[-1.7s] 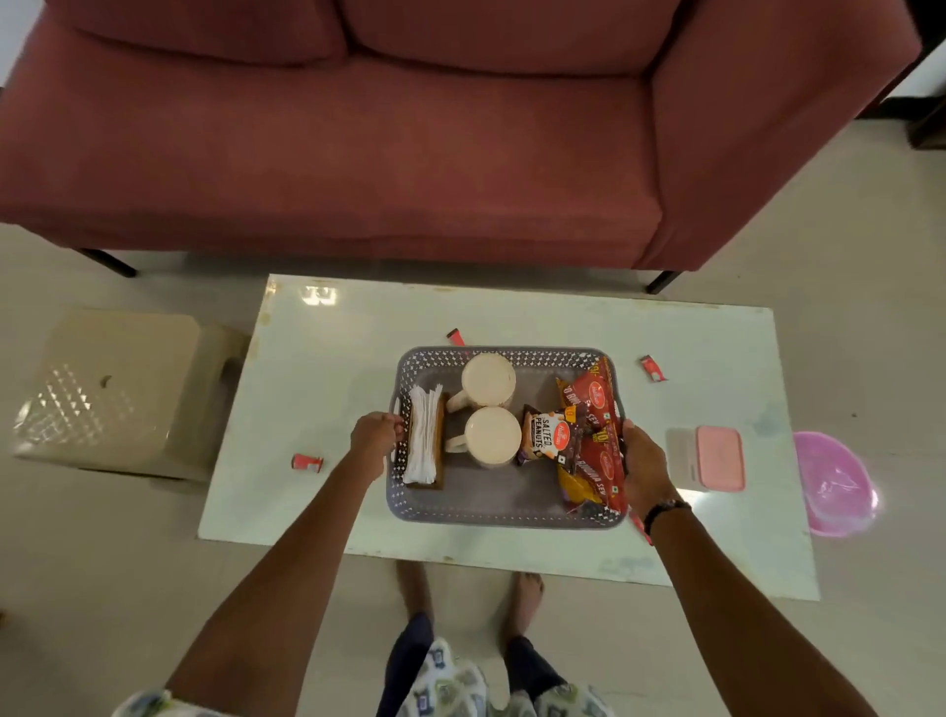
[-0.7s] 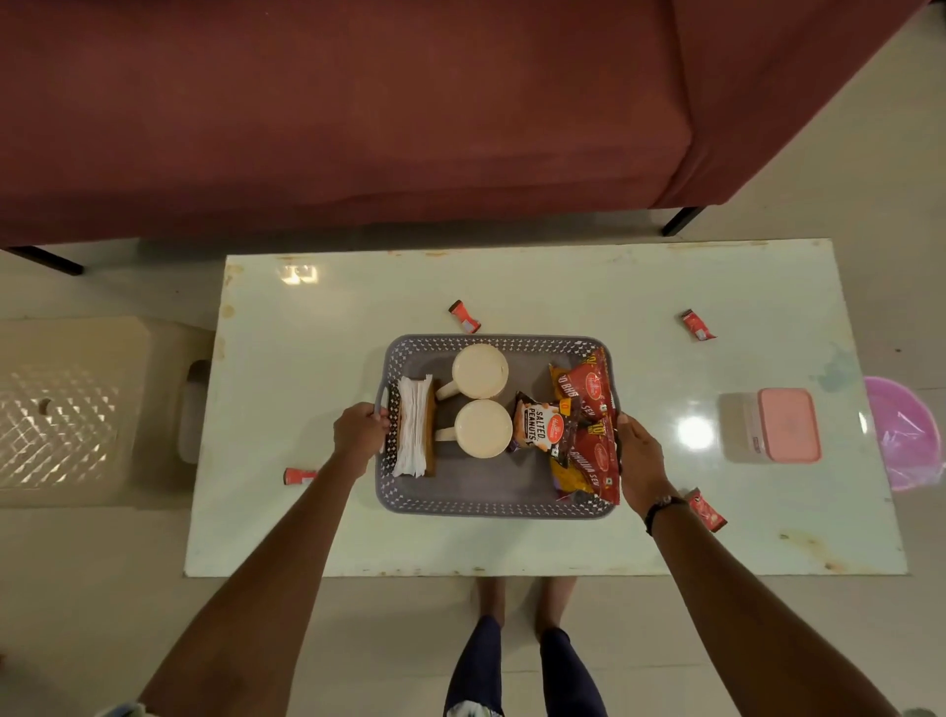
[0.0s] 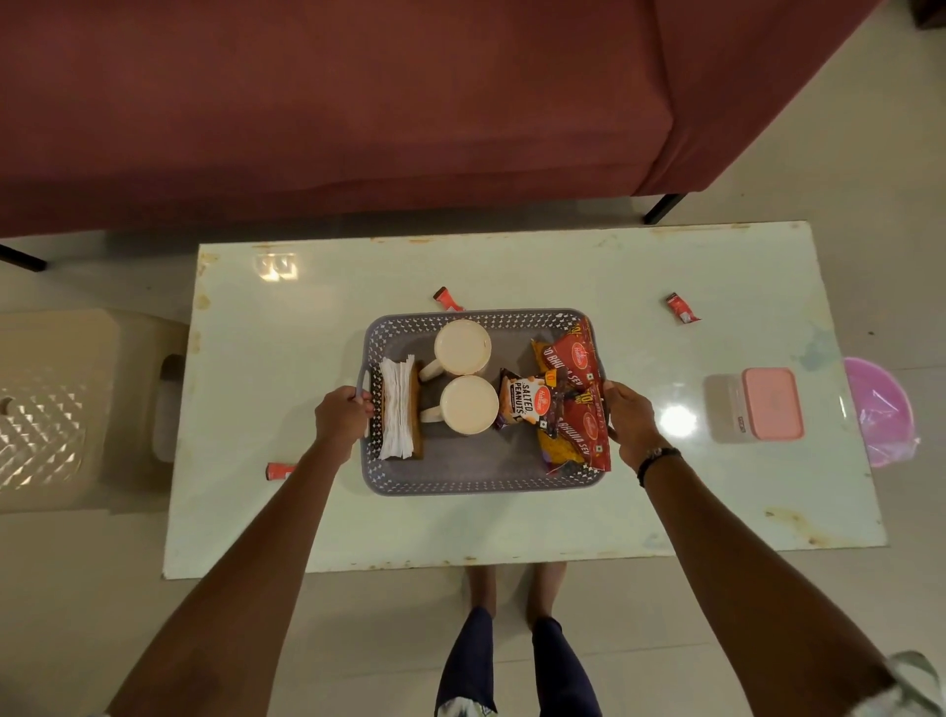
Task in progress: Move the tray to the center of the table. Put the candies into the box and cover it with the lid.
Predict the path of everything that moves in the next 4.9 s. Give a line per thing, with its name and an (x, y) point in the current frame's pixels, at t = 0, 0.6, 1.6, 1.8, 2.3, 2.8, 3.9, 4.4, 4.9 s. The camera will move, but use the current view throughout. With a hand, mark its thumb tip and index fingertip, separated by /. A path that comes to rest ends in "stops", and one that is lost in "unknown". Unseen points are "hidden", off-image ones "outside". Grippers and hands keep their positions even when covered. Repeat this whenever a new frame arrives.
clear plastic box: (755, 405) (755, 405) (755, 405) (734, 393) (714, 389) (676, 389) (642, 383) stops
pink box lid: (772, 404) (772, 404) (777, 391) (777, 389) (770, 383) (760, 385) (744, 399) (746, 407) (746, 407)
left hand: (355, 400)/(370, 399) (432, 399)/(433, 384) (730, 406)/(716, 403) (755, 381)/(724, 385) (715, 376)/(704, 373) (683, 384)/(683, 386) (645, 391)/(622, 381) (660, 460)/(643, 452) (673, 432)/(674, 425)
right hand: (607, 380)/(588, 392) (655, 394)/(649, 384) (750, 413)/(784, 372) (755, 410)/(781, 363) (770, 397)/(764, 351) (766, 399)/(755, 365) (769, 404)/(778, 398) (687, 478)/(701, 454) (729, 425)/(718, 417)

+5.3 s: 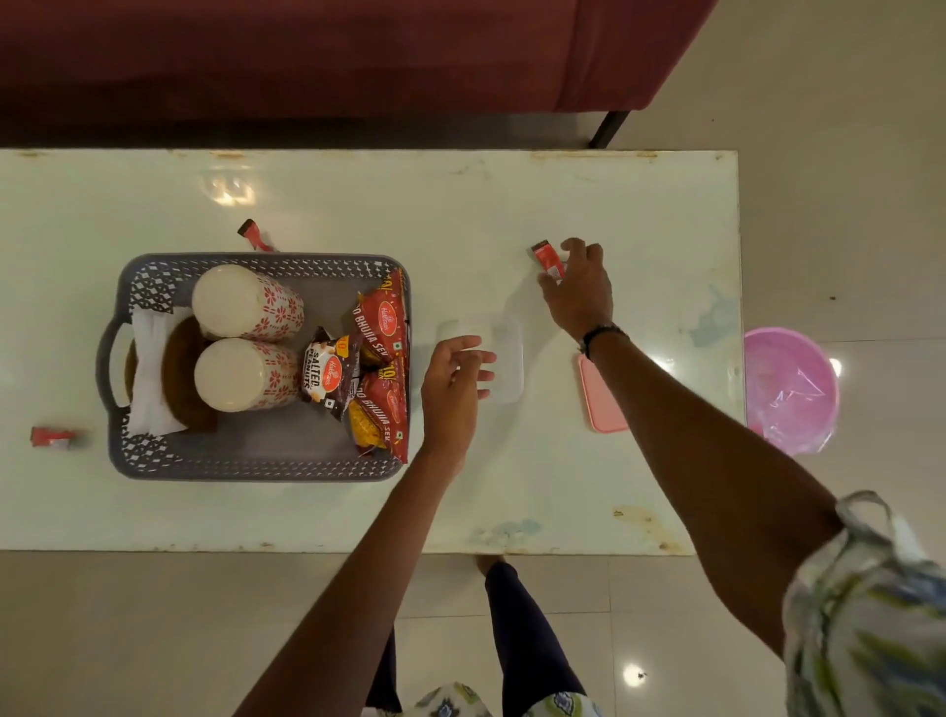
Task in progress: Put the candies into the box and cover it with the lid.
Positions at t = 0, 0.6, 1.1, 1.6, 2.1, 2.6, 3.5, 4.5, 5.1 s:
red wrapped candy: hidden hidden (529, 356) (493, 348) stops
red wrapped candy: (548, 260) (553, 314) (484, 369) stops
red wrapped candy: (256, 237) (256, 237) (256, 237) (256, 237) (256, 237) (256, 231) (67, 380) (503, 392) (506, 351)
red wrapped candy: (52, 438) (52, 438) (52, 438) (52, 438) (52, 438) (52, 438) (42, 429) (448, 368) (494, 385)
left hand: (474, 354)/(481, 342) (454, 365)/(457, 352) (450, 374)/(452, 361) (405, 364)/(409, 350) (162, 318)/(166, 298) (73, 331)/(74, 314) (55, 423)/(49, 417) (456, 365)/(442, 353) (459, 385)/(451, 360)
right hand: (550, 274)/(564, 252) (550, 321)/(553, 327) (516, 355)/(514, 339) (471, 338)/(483, 292) (228, 227)/(226, 203) (239, 244)/(263, 221) (9, 391)/(29, 384) (495, 383)/(484, 376) (504, 354)/(496, 346)

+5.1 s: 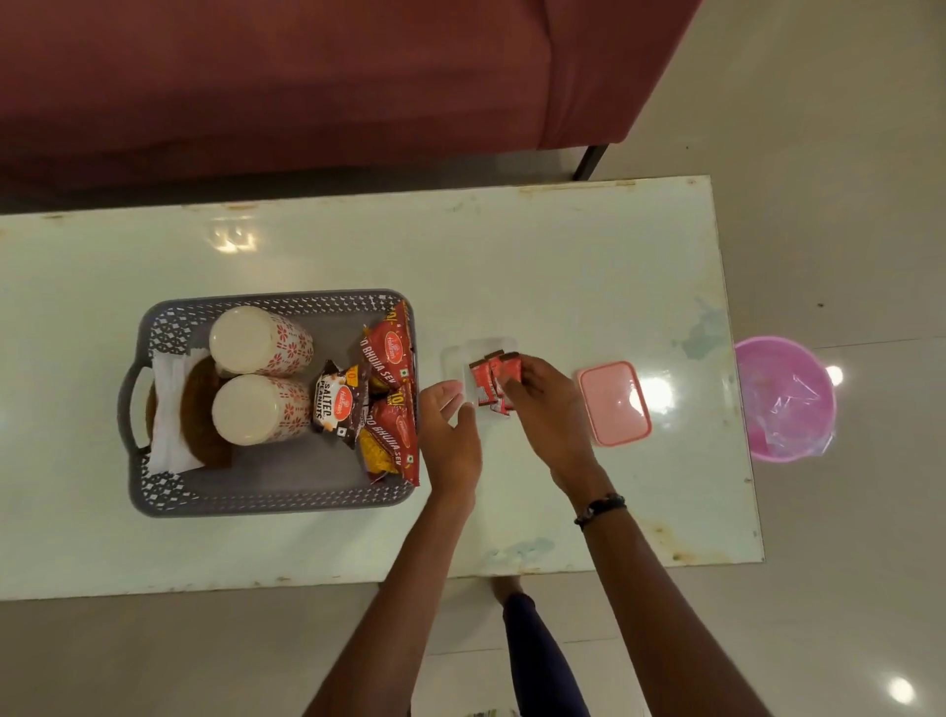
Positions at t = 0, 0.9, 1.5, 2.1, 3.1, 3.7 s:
clear plastic box: (491, 375) (491, 375) (484, 376) (486, 383) (484, 388) (446, 387)
pink box lid: (613, 404) (610, 407) (519, 358) (496, 373) (493, 383) (450, 383)
red wrapped candy: (508, 371) (481, 367) (481, 367) hidden hidden hidden
left hand: (466, 407)/(457, 384) (466, 399)/(457, 375) (474, 402)/(461, 364) (465, 387)/(462, 361) (472, 434)/(467, 376) (458, 464)/(443, 423)
right hand: (507, 374)/(499, 367) (576, 411)/(637, 394) (497, 360)/(525, 330) (474, 381)/(511, 347) (508, 396)/(520, 351) (453, 402)/(467, 354)

